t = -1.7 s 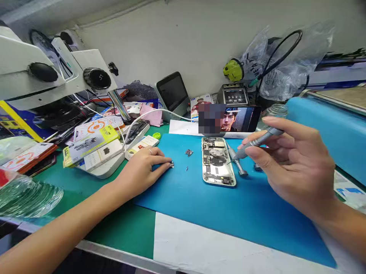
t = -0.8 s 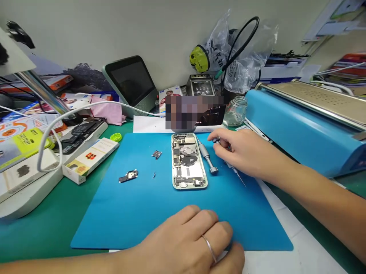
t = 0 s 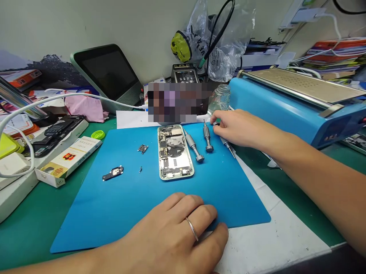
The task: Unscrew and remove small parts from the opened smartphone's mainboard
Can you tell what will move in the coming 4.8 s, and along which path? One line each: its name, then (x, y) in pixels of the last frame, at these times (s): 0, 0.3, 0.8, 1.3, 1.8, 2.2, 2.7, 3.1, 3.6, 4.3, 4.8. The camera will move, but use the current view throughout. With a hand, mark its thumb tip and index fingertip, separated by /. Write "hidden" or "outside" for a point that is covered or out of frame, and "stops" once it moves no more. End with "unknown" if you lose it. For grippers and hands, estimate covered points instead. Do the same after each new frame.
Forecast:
dark gray precision screwdriver: (207, 135) (207, 135) (209, 138) (210, 130) (212, 108) (214, 108) (176, 140) (182, 144) (177, 146) (173, 145) (168, 148)
left hand: (235, 269)/(229, 228) (232, 258)/(228, 224) (227, 240)/(229, 222) (227, 240)/(227, 221) (228, 236)/(227, 221) (221, 224)/(221, 221) (206, 206)/(210, 206) (207, 204)/(211, 211) (208, 206)/(211, 209) (208, 200)/(210, 203) (215, 207)/(213, 209)
right hand: (215, 129)/(212, 126) (212, 123)/(210, 122) (210, 137)/(203, 137) (211, 130)/(207, 131) (203, 114)/(210, 117) (198, 117)/(199, 108) (173, 149)/(156, 105) (178, 155)/(164, 122) (174, 154)/(154, 123) (171, 155)/(151, 120) (168, 158)/(143, 125)

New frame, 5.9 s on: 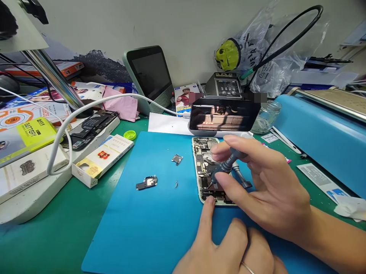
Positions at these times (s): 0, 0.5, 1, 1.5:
left hand: (262, 252)/(258, 262) (267, 253)/(260, 261) (263, 251)/(264, 262) (271, 264)/(266, 250)

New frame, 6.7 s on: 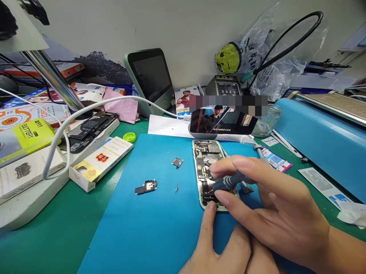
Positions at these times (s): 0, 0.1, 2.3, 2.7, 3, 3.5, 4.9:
dark gray precision screwdriver: (228, 182) (230, 179) (233, 175) (241, 173) (244, 176) (240, 176) (240, 189)
left hand: (269, 258)/(264, 264) (269, 258)/(265, 261) (265, 257)/outside (265, 260)/(264, 268) (264, 263)/(268, 265) (266, 263)/(267, 270) unknown
right hand: (224, 189)/(237, 157) (223, 188)/(235, 153) (221, 184)/(231, 143) (229, 182)/(243, 138) (232, 185)/(247, 141) (227, 188)/(238, 147) (239, 198)/(252, 163)

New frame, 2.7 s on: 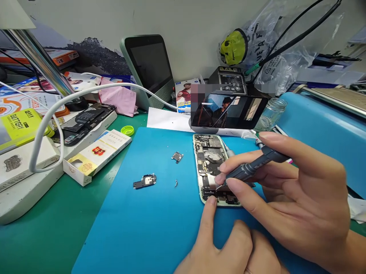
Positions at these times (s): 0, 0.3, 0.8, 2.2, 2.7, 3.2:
dark gray precision screwdriver: (248, 168) (251, 171) (246, 171) (247, 184) (247, 181) (249, 181)
right hand: (233, 177)/(254, 129) (236, 180)/(258, 133) (230, 183)/(247, 140) (244, 194)/(267, 155) (252, 186)/(264, 154) (254, 185)/(259, 151)

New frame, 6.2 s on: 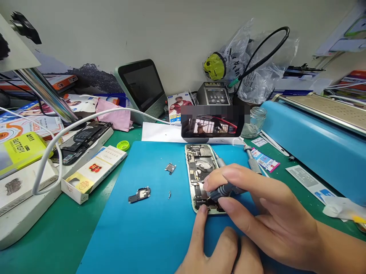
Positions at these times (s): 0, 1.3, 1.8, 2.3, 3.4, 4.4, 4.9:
dark gray precision screwdriver: (223, 191) (225, 188) (247, 165) (291, 137) (257, 154) (272, 180) (288, 224)
small black phone speaker module: (140, 195) (140, 195) (140, 195) (140, 195) (140, 195) (144, 200) (147, 201)
right hand: (225, 197)/(221, 170) (227, 199)/(227, 164) (237, 172)/(266, 129) (263, 140)/(304, 102) (233, 163)/(289, 112) unknown

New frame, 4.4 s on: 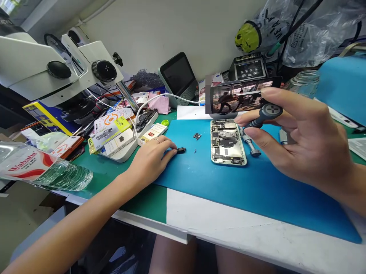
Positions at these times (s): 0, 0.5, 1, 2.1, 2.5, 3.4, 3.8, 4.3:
dark gray precision screwdriver: (257, 121) (256, 139) (240, 193) (222, 193) (227, 182) (211, 189) stops
small black phone speaker module: (180, 151) (182, 152) (197, 172) (199, 176) (202, 178) (199, 178) stops
left hand: (174, 149)/(176, 151) (176, 153)/(178, 154) (190, 169)/(193, 170) (195, 174)/(200, 175) (195, 176)/(198, 175) (196, 175)/(196, 177) stops
right hand: (244, 134)/(271, 90) (242, 143)/(243, 116) (223, 175)/(211, 174) (212, 178)/(208, 182) (224, 165)/(212, 176) (212, 173)/(212, 182) (208, 174)/(209, 181) (213, 172)/(214, 183)

